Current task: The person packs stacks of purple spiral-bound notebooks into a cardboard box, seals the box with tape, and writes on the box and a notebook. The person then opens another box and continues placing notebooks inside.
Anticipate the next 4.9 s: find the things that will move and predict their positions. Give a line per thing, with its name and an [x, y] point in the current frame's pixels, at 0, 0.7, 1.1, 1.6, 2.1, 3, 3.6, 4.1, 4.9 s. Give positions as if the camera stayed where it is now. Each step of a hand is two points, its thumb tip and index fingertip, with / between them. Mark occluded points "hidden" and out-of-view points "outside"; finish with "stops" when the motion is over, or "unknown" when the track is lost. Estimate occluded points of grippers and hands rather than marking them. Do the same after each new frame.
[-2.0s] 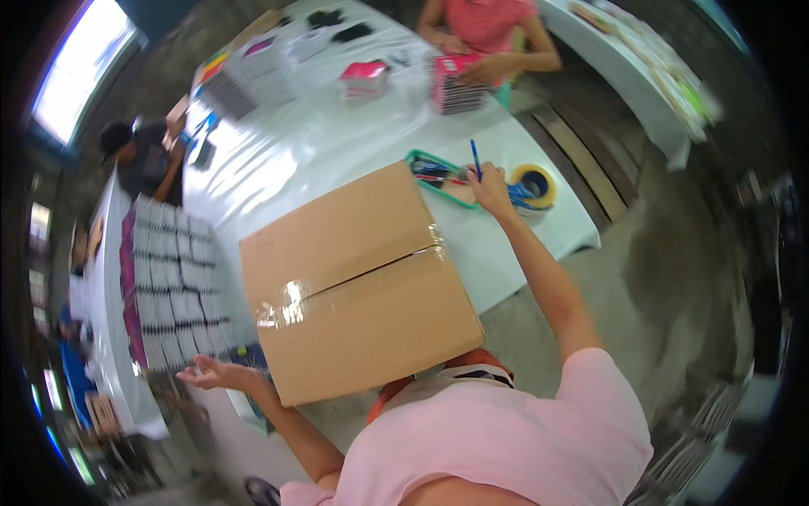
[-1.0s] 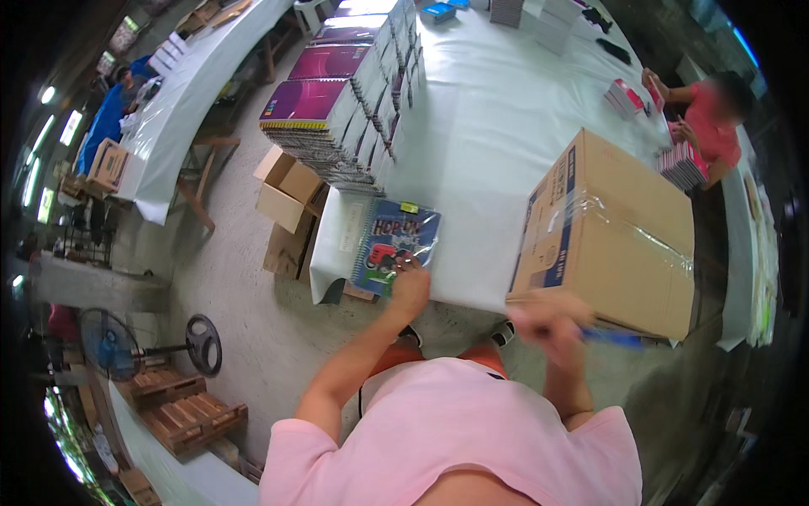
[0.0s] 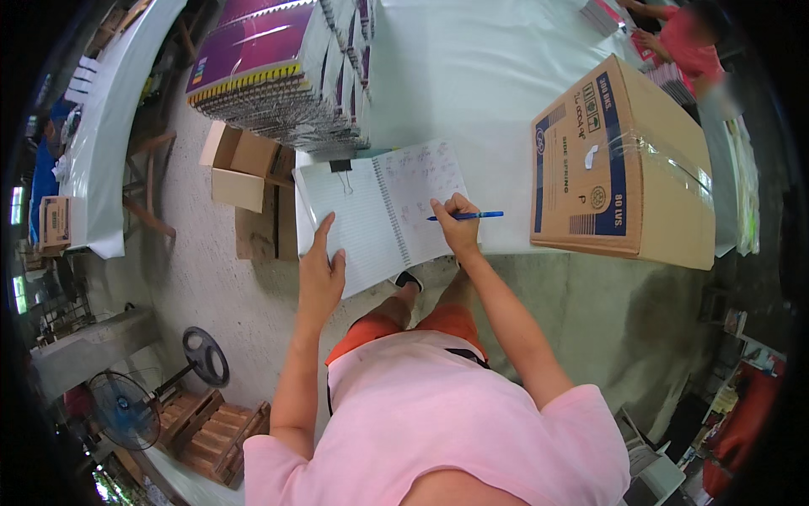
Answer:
blue pen: [468, 216] [448, 221] [491, 196] [528, 140] [497, 214] [487, 214] [582, 241] [689, 284] [715, 174]
taped cardboard box: [619, 171] [619, 171] [619, 171] [619, 171] [619, 171] [619, 171] [619, 171] [609, 176] [639, 190]
blue tractor-cover notebook: [386, 213] [384, 215] [414, 207] [495, 143] [487, 138] [487, 138] hidden hidden hidden
teal notebook with pink van: hidden hidden [363, 201] [395, 205] [380, 224] [397, 220] [488, 145] [509, 137] [509, 137]
left hand: [335, 257]/[331, 219] [337, 250]/[332, 210] [414, 267]/[394, 220] [439, 237]/[416, 197] [338, 253]/[339, 223] [377, 259]/[341, 219] [462, 152]/[434, 134] [566, 116]/[544, 92] [620, 252]/[632, 175]
right hand: [434, 202]/[451, 217] [422, 204]/[436, 219] [476, 197]/[475, 209] [529, 143]/[548, 133] [471, 190]/[473, 205] [458, 200]/[453, 206] [563, 220]/[568, 198] [685, 262]/[690, 269] [707, 180]/[700, 172]

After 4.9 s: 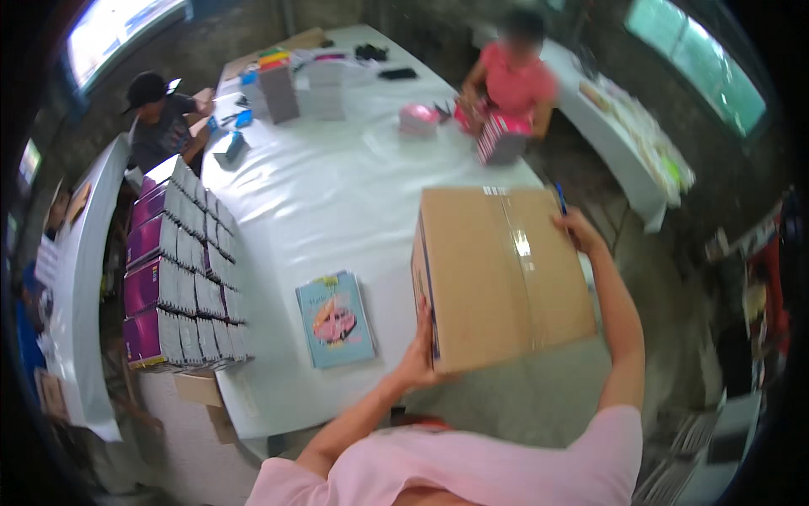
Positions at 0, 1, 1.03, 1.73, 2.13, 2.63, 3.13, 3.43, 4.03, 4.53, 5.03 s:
blue pen: [562, 204] [538, 340] [537, 342] [539, 348] [651, 256] [522, 218] hidden hidden hidden hidden hidden
taped cardboard box: [501, 276] [498, 253] [498, 254] [499, 254] [513, 252] [513, 252] [494, 258] stops
teal notebook with pink van: [336, 320] [352, 313] [353, 310] [375, 230] stops
open cardboard box: [198, 386] [198, 386] [198, 386] [198, 386] [198, 386] [198, 386] [198, 386] [198, 386] [198, 386] [198, 386] [174, 350]
left hand: [459, 369]/[429, 304] [346, 316]/[320, 314] [348, 313]/[323, 309] [383, 324]/[371, 301] [376, 315]/[372, 301] [465, 301]/[407, 284] [471, 297]/[439, 277] [437, 323]/[428, 311] [364, 471]/[342, 457] [257, 480]/[241, 473] [202, 381]/[186, 380]
right hand: [553, 220]/[548, 215] [542, 312]/[523, 305] [541, 312]/[523, 306] [544, 320]/[532, 291] [657, 257]/[645, 242] [531, 228]/[529, 223] [519, 214]/[512, 207] [598, 182]/[593, 170] [151, 276]/[126, 245] [245, 456]/[235, 444] [236, 417]/[233, 409]

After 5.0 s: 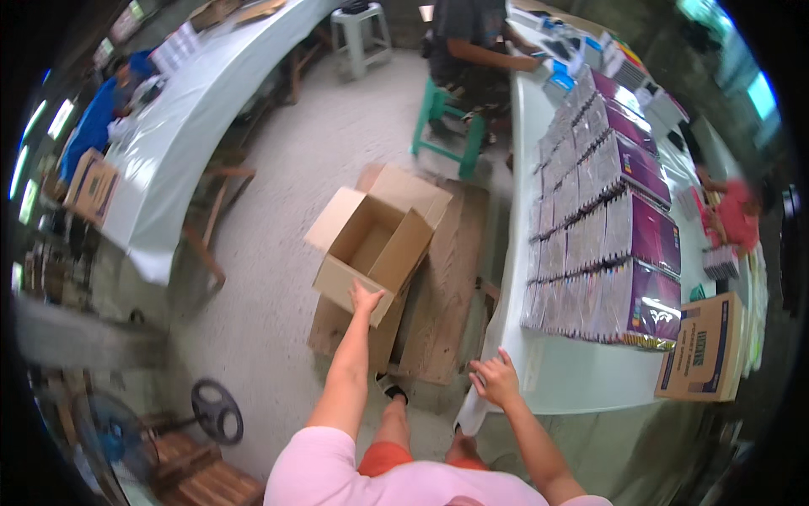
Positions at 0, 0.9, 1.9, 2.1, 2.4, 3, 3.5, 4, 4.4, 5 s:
open cardboard box: [377, 240] [459, 401] [711, 444] [715, 436] [707, 444] [703, 336] [695, 324] [716, 327] [707, 327] [707, 327]
bundle of purple spiral notebooks: [645, 304] [645, 304] [645, 304] [645, 304] [645, 304] [645, 304] [645, 304] [645, 304] [646, 305] [607, 386]
left hand: [385, 293]/[352, 277] [401, 459]/[401, 463] unknown
right hand: [473, 376]/[475, 366] [362, 435]/[413, 387] unknown

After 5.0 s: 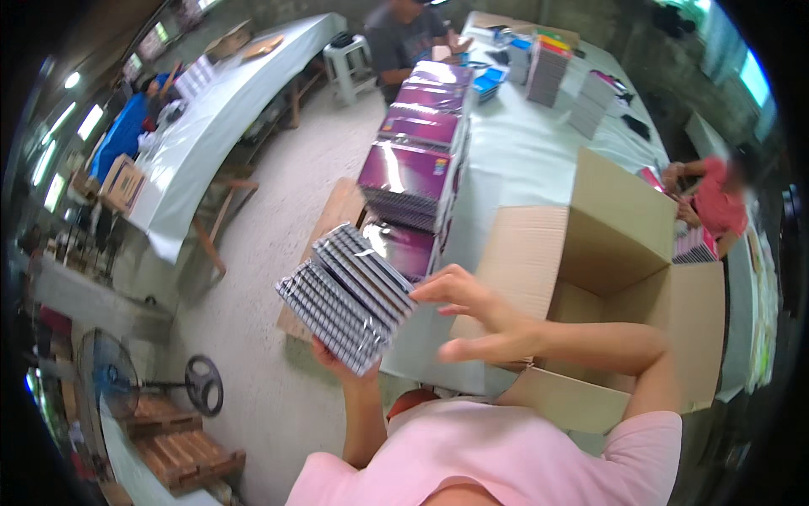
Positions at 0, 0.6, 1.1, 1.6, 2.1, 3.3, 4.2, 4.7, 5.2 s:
bundle of purple spiral notebooks: [346, 297] [615, 291] [554, 280] [536, 276] stops
bundle of purple spiral notebooks: [407, 180] [407, 180] [407, 180] [400, 183] [484, 239] [561, 284] stops
bundle of purple spiral notebooks: [404, 249] [404, 249] [404, 249] [404, 249] [404, 249] [404, 249] [358, 314] [599, 281] [530, 357]
left hand: [310, 333]/[330, 285] [561, 356]/[552, 271] [517, 329]/[502, 274] [376, 180]/[392, 170] [436, 230]/[473, 186] [452, 323]/[425, 291] [321, 318]/[344, 280] [532, 296]/[498, 202] [497, 323]/[474, 278]
right hand: [438, 356]/[424, 288] [636, 278]/[609, 273] [574, 257]/[579, 254] [411, 173]/[422, 184] [571, 288]/[582, 191] [575, 262]/[588, 260] [418, 339]/[409, 288] [631, 269]/[599, 261] [516, 343]/[508, 344]

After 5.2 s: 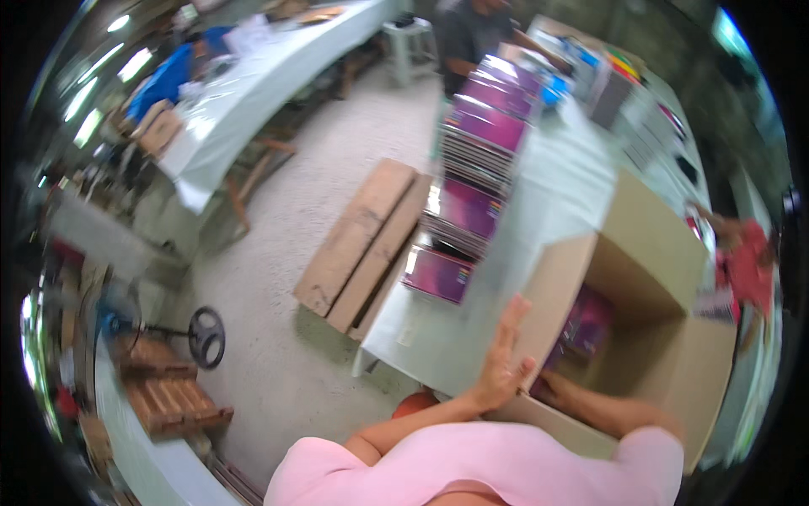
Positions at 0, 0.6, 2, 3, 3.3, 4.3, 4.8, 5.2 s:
open cardboard box: [619, 323] [619, 323] [619, 323] [619, 323] [619, 323] [619, 323] [621, 339] [617, 335]
bundle of purple spiral notebooks: [544, 383] [544, 360] stops
bundle of purple spiral notebooks: [483, 137] [483, 137] [648, 334] [613, 342] [618, 330] [641, 354] [603, 327] [608, 326]
left hand: [531, 355]/[516, 301] [452, 147]/[439, 155] [671, 308]/[649, 294] [421, 303]/[416, 278] [450, 302]/[446, 277] [618, 381]/[618, 364] [604, 345]/[596, 356] [605, 348]/[600, 359]
right hand: [533, 366]/[524, 364] [549, 98]/[547, 118] [661, 323]/[662, 306] [610, 365]/[641, 323] [600, 363]/[635, 322] [631, 399]/[661, 360] [593, 447]/[608, 430] [600, 442]/[603, 439]

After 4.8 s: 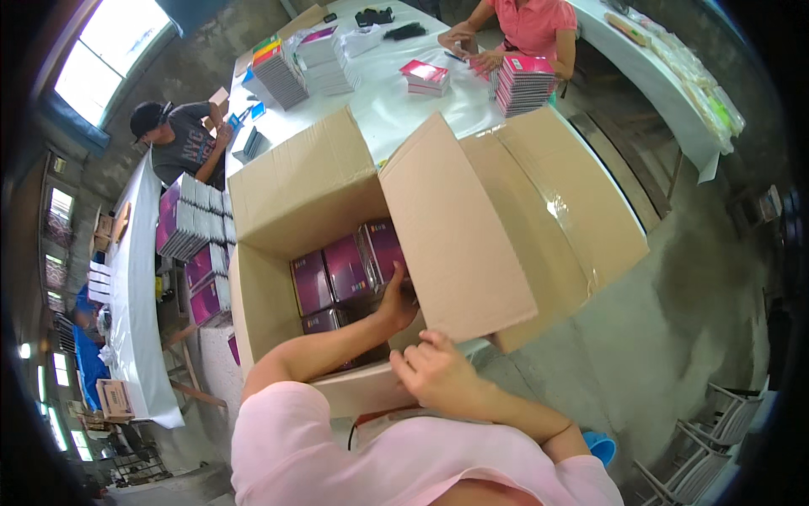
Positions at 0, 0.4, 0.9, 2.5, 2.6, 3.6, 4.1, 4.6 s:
open cardboard box: [354, 266] [354, 266] [360, 271] [348, 282] stops
bundle of purple spiral notebooks: [384, 250] [380, 249] [386, 244] [381, 254] [382, 252] [412, 243] [346, 276] [346, 276]
bundle of purple spiral notebooks: [234, 347] [234, 347] [234, 347] [234, 347] [234, 347] [234, 347] [272, 332] [265, 387]
left hand: [395, 264]/[422, 268] [390, 268]/[417, 271] [412, 285]/[408, 277] [298, 316]/[283, 258] [276, 322]/[255, 263] [247, 390]/[235, 373] [251, 336]/[255, 324] [245, 395]/[257, 384]
right hand: [404, 378]/[398, 355] [407, 369]/[407, 365] [408, 373]/[401, 349] [387, 291]/[363, 255] [388, 288]/[364, 256] [414, 280]/[381, 236] [276, 370]/[295, 360] [288, 369]/[282, 371]

